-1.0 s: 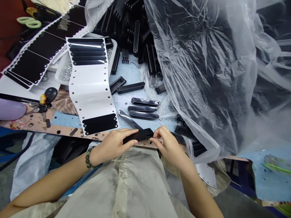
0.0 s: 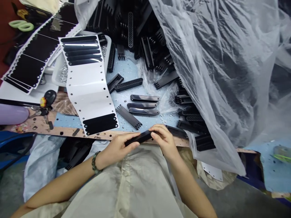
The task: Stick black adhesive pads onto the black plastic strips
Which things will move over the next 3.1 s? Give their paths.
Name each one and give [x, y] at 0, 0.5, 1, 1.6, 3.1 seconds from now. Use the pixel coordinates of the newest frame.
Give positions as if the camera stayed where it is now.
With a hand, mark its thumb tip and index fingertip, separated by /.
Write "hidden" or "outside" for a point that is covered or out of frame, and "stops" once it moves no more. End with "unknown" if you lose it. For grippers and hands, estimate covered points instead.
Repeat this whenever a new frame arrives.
black plastic strip with glossy pad: [129, 117] [131, 119] [133, 117] [130, 127] [146, 113]
black plastic strip with glossy pad: [139, 139] [142, 134] [135, 134] [136, 133] [140, 127]
left hand: [138, 143]/[142, 134] [124, 118]/[135, 114] [125, 122]/[128, 112] [128, 133]/[134, 126] [137, 122]/[141, 110]
right hand: [153, 133]/[150, 131] [153, 130]/[152, 122] [144, 122]/[144, 114] [145, 128]/[140, 124] [163, 115]/[159, 109]

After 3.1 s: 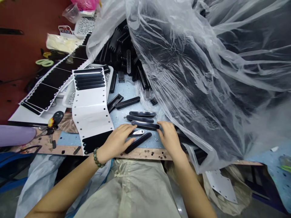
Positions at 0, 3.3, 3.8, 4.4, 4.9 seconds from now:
black lattice plastic strip: [128, 103] [128, 103] [128, 103] [128, 103] [140, 131]
black lattice plastic strip: [115, 102] [115, 102] [114, 103] [129, 112] [139, 126]
black lattice plastic strip: hidden hidden hidden [158, 96] [134, 112]

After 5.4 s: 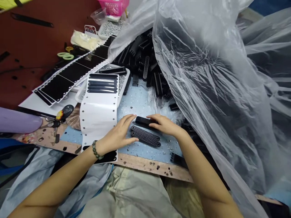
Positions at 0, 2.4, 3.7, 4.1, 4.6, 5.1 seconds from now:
white backing sheet with black adhesive pads: [99, 115] [99, 115] [99, 115] [99, 115] [99, 115] [56, 125]
black lattice plastic strip: [147, 122] [146, 129] [146, 129] [146, 129] [146, 132] [145, 132]
black lattice plastic strip: hidden [148, 119] [143, 121] [143, 121] [146, 127] [146, 127]
black lattice plastic strip: hidden [153, 102] [145, 115] [144, 114] [147, 122] [147, 122]
left hand: [138, 139]/[138, 116] [143, 118]/[146, 113] [132, 113]/[134, 107] [132, 114]/[137, 109] [141, 146]/[144, 117] [69, 110]/[71, 94]
right hand: [150, 125]/[145, 119] [160, 100]/[156, 99] [153, 119]/[148, 114] [152, 116]/[147, 112] [152, 125]/[147, 119] [105, 119]/[104, 121]

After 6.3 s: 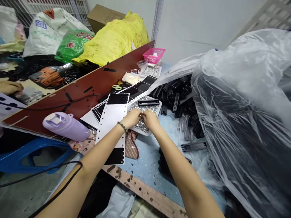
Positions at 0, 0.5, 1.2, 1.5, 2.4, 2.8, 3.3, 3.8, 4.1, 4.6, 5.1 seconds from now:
left hand: [140, 117]/[143, 117] [153, 121]/[155, 123] [173, 155]/[180, 152] [176, 158]/[179, 157] [173, 156]/[177, 157] [176, 151]/[173, 152] [162, 153]/[168, 149] [163, 156]/[168, 149] [167, 154]/[170, 150] [168, 154]/[169, 154] [159, 159]/[165, 154]
right hand: [143, 116]/[140, 116] [177, 146]/[174, 146] [186, 165]/[182, 161] [187, 163]/[184, 165] [192, 162]/[188, 162] [195, 163]/[190, 164] [193, 165]/[190, 165] [196, 170]/[191, 163] [196, 168]/[191, 164] [192, 172]/[188, 170] [193, 172]/[188, 170]

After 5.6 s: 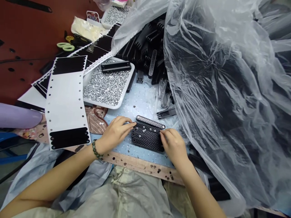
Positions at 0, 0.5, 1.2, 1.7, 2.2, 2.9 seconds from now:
left hand: [131, 128]/[136, 125] [132, 127]/[136, 125] [135, 124]/[135, 122] [135, 125]/[137, 123] [136, 130]/[141, 129] [134, 131]/[136, 130]
right hand: [162, 134]/[160, 134] [164, 138]/[158, 133] [164, 136]/[159, 133] [163, 134]/[159, 134] [155, 133]/[151, 129] [165, 140]/[163, 139]

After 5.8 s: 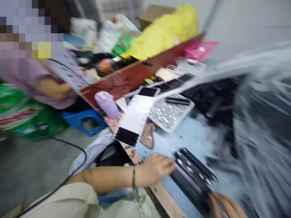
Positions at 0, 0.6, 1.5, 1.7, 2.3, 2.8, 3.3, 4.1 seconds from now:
black lattice plastic strip: [190, 183] [187, 176] [191, 183] [191, 184] [189, 180] [192, 183] stops
left hand: [170, 174]/[177, 168] [165, 168]/[178, 168] [174, 166]/[176, 167] [174, 165]/[175, 166] [171, 164]/[179, 164] [179, 174]/[185, 172] [195, 172]/[194, 173] [172, 175]/[176, 176]
right hand: [200, 180]/[201, 175] [186, 185]/[182, 177] [181, 175]/[177, 170] [181, 174]/[177, 169] [177, 175]/[173, 166] [206, 175]/[199, 170] outside/[215, 217] outside/[211, 213]

